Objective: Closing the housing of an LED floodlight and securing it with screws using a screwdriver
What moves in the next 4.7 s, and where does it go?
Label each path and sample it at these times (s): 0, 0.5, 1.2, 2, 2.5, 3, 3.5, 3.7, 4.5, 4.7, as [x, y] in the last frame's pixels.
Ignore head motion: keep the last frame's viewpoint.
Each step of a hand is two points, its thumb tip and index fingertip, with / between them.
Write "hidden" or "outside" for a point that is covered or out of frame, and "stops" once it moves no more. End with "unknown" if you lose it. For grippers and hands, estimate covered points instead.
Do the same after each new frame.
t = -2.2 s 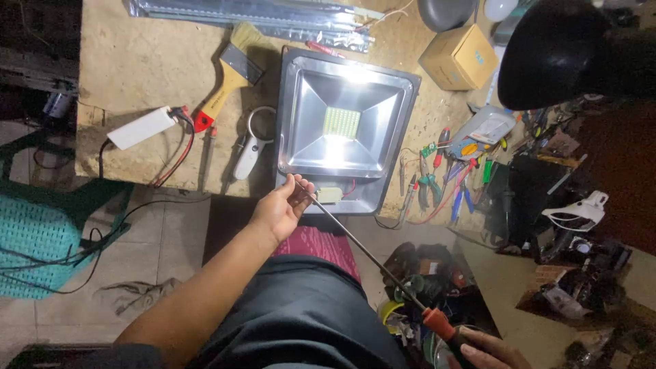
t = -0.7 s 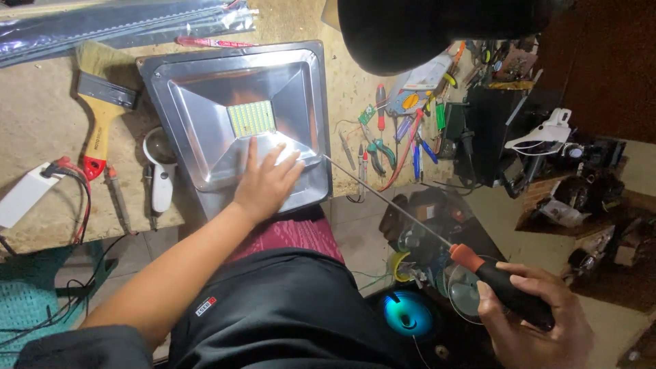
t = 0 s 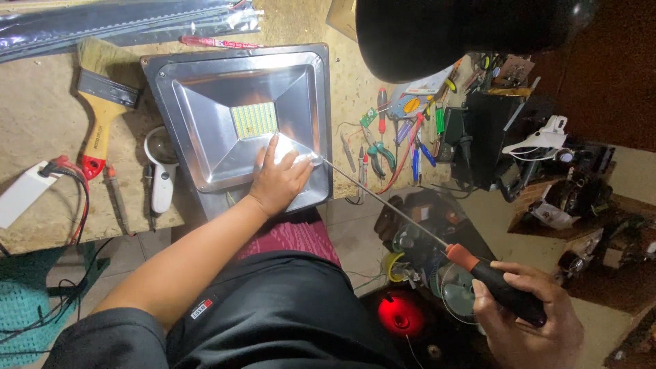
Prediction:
long screwdriver with red and black handle: [446, 245] [440, 241] [445, 233] [436, 237] [441, 229] [441, 230] [442, 230] [440, 228] [438, 234] [433, 237]
left hand: [299, 165]/[310, 165] [299, 164]/[308, 166] [293, 171]/[310, 164] [202, 140]/[186, 105] [232, 147]/[214, 111] [233, 145]/[215, 112] [266, 180]/[269, 160] [266, 180]/[269, 161] [261, 180]/[264, 165] [262, 181]/[265, 166]
right hand: [477, 294]/[508, 271] [493, 287]/[529, 254] [506, 286]/[530, 256] [511, 301]/[470, 291] [477, 270]/[486, 242] [480, 261]/[473, 255] [481, 259]/[476, 258] [489, 271]/[471, 240] [480, 297]/[461, 249] [473, 286]/[454, 242]

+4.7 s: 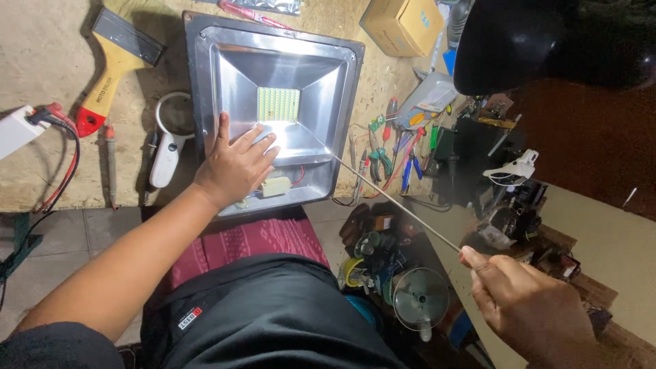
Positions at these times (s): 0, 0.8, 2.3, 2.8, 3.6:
long screwdriver with red and black handle: [443, 239] [468, 240] [375, 160] [376, 151] [382, 145]
left hand: [271, 165]/[277, 150] [271, 159]/[278, 152] [274, 163]/[281, 142] [280, 159]/[284, 134] [258, 126]/[256, 102]
right hand: [476, 287]/[464, 245] [500, 275]/[492, 253] [364, 195]/[372, 191] [362, 187]/[373, 182] [346, 155]/[359, 139]

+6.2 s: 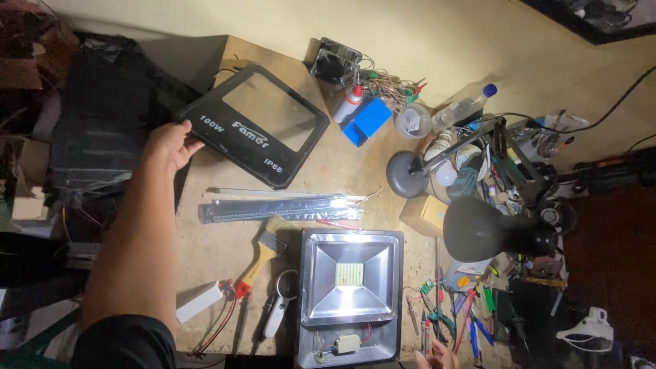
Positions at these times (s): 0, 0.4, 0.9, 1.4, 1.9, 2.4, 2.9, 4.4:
black-framed glass floodlight cover: [253, 125] [245, 139] [248, 277] [360, 322] [460, 339] [460, 305] [454, 277] [358, 299]
LED floodlight housing with silver reflector: [350, 295] [350, 295] [350, 295] [350, 295] [344, 290] [333, 288] [345, 290] [356, 292]
left hand: [189, 122]/[190, 119] [182, 163]/[176, 156] [123, 347]/[117, 323] outside [344, 258]/[349, 241] [336, 234]/[338, 227] [346, 237]/[350, 230] [356, 242]/[359, 237]
right hand: [415, 350]/[434, 343] [354, 269]/[345, 259] [334, 311]/[318, 291] [413, 366]/[397, 335] outside/[500, 360] [505, 342]/[511, 329] [497, 301]/[488, 285] [401, 311]/[397, 292]

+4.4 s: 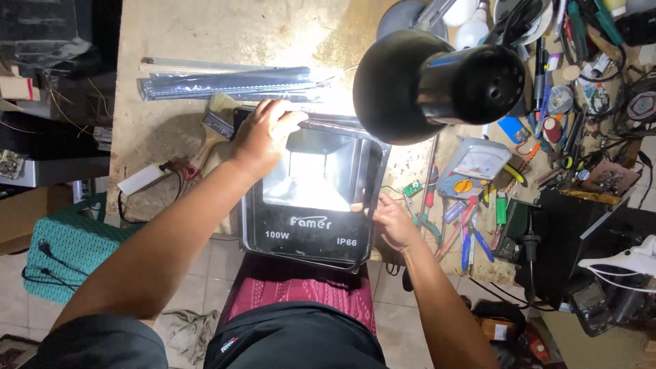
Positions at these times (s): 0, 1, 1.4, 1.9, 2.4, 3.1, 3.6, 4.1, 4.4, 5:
black-framed glass floodlight cover: [314, 195] [307, 192] [306, 190] [303, 188] [300, 187] [300, 184] [301, 184] [303, 185] [301, 187] [309, 187]
left hand: [293, 125]/[298, 120] [295, 124]/[296, 122] [290, 122]/[297, 105] [295, 121]/[301, 112] [278, 253]/[251, 266] [281, 252]/[272, 251] [278, 250]/[273, 251] [283, 257]/[273, 251] [277, 255]/[276, 253] [273, 251]/[269, 257]
right hand: [363, 212]/[363, 192] [358, 209]/[360, 190] [370, 204]/[365, 202] [367, 202]/[368, 197] [312, 130]/[303, 111] [314, 125]/[312, 118] [309, 131]/[309, 115] [313, 124]/[309, 116] [311, 125]/[311, 116] [310, 119]/[315, 109]

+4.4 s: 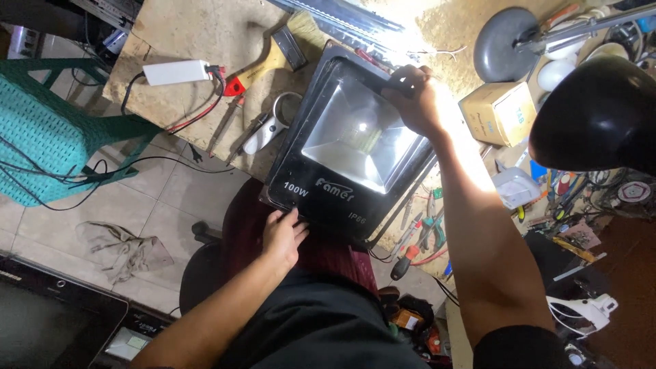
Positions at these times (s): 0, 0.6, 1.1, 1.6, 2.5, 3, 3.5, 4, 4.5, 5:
left hand: [296, 210]/[289, 207] [289, 204]/[275, 208] [285, 195]/[277, 206] [283, 202]/[287, 205] [282, 211]/[284, 208] [310, 107]/[297, 92] [316, 103]/[304, 91] [315, 90]/[303, 81] [313, 89]/[299, 81] [307, 96]/[298, 92]
right hand: [388, 93]/[391, 83] [381, 83]/[389, 76] [372, 89]/[384, 82] [374, 92]/[374, 82] [369, 87]/[370, 79] [420, 142]/[437, 141] [425, 138]/[433, 134] [431, 137]/[434, 135] [432, 132]/[433, 131] [435, 133]/[435, 133]

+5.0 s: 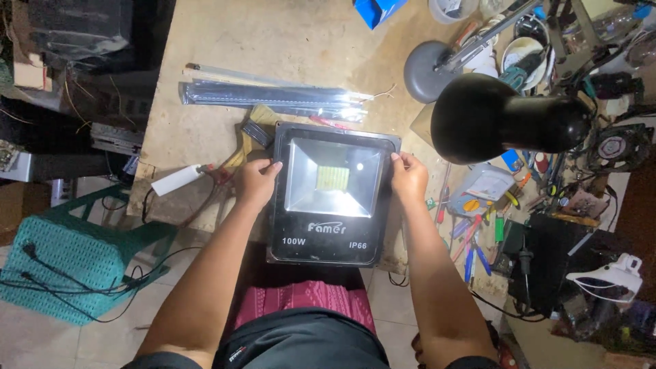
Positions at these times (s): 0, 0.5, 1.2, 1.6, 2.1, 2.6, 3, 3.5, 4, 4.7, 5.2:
left hand: [278, 164]/[271, 163] [278, 163]/[271, 162] [278, 165]/[276, 170] [280, 156]/[277, 155] [282, 156]/[278, 154] [270, 165]/[267, 159] [253, 250]/[254, 246] [273, 252]/[264, 247] [276, 250]/[263, 248] [283, 169]/[266, 154] [283, 158]/[279, 151]
right hand: [396, 156]/[397, 156] [347, 149]/[350, 129] [311, 131]/[309, 128] [315, 126]/[311, 123] [319, 123]/[314, 117] [327, 126]/[322, 121] [326, 133]/[321, 127] [330, 122]/[325, 126] [317, 121]/[311, 116] [302, 127]/[307, 118] [390, 173]/[404, 171]

